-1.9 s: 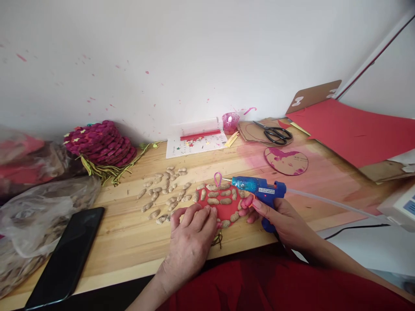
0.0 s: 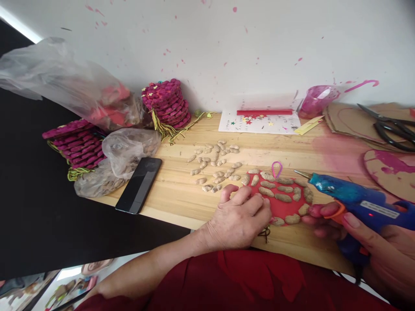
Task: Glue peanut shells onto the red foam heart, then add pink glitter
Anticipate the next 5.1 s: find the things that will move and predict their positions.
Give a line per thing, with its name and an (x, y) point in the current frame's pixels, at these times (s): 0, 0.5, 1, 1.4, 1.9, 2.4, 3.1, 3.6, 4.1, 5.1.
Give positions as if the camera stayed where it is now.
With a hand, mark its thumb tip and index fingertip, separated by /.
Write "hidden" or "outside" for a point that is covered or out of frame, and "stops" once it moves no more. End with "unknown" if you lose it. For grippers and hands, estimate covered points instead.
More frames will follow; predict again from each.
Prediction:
blue hot glue gun: hidden hidden (372, 207) (387, 198) (387, 203) (383, 200) (368, 196) (372, 198) stops
peanut shell: hidden hidden hidden hidden hidden hidden hidden (251, 190) (276, 205) (276, 205)
left hand: (267, 215)/(266, 204) (267, 217)/(268, 203) (246, 212)/(244, 215) (254, 221)/(254, 207) (260, 234)/(259, 212) (219, 197)/(214, 202) (213, 173)/(214, 172) (245, 188)/(243, 187) (273, 203)/(273, 203) (257, 190)/(245, 202)

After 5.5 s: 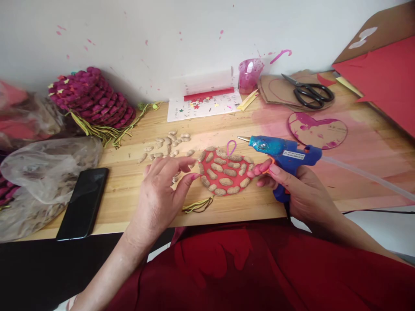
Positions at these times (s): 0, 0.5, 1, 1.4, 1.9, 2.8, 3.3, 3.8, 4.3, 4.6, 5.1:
left hand: (193, 173)/(192, 164) (192, 173)/(185, 189) (185, 171)/(187, 178) (193, 173)/(186, 189) (205, 188)/(217, 179) (204, 172)/(215, 161) (211, 170)/(202, 188) (208, 168)/(215, 161) (210, 170)/(218, 160) (222, 177)/(226, 178) (227, 178)/(229, 181)

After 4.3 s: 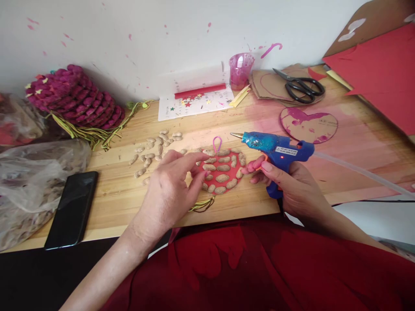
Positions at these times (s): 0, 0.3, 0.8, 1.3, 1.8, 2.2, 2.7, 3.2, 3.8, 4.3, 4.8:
blue hot glue gun: (279, 149) (279, 149) (281, 151) (279, 151) (279, 150) (278, 150) (275, 162) (262, 174) (260, 181) stops
peanut shell: (222, 178) (222, 178) hidden hidden hidden hidden (199, 163) (196, 170) (198, 175) stops
left hand: (202, 170)/(210, 159) (215, 175)/(219, 176) (221, 176)/(222, 180) (222, 176)/(225, 175) (223, 176)/(227, 171) (224, 177)/(225, 178) (187, 168)/(193, 170) (182, 178)/(189, 180) (183, 184)/(188, 184) (183, 183)/(190, 183) (183, 183)/(188, 186)
right hand: (262, 163)/(256, 167) (262, 163)/(257, 168) (261, 163)/(255, 168) (258, 164)/(257, 166) (258, 163)/(255, 166) (259, 164)/(255, 165) (258, 176)/(250, 187) (245, 193)/(239, 202) (240, 201)/(248, 222) (240, 199)/(245, 216) (240, 196)/(241, 209)

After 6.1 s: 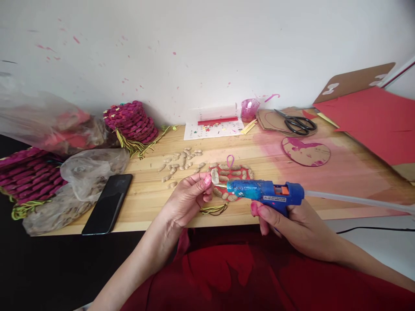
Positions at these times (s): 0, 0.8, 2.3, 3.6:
blue hot glue gun: (269, 194) (269, 194) (278, 168) (277, 168)
peanut shell: (215, 176) (213, 178) (235, 186) hidden
left hand: (214, 180)/(210, 186) (211, 180)/(208, 185) (232, 188)/(239, 186) (232, 186)/(231, 190)
right hand: (258, 206)/(264, 227) (258, 205)/(263, 224) (266, 174)/(257, 180) (267, 175)/(257, 179)

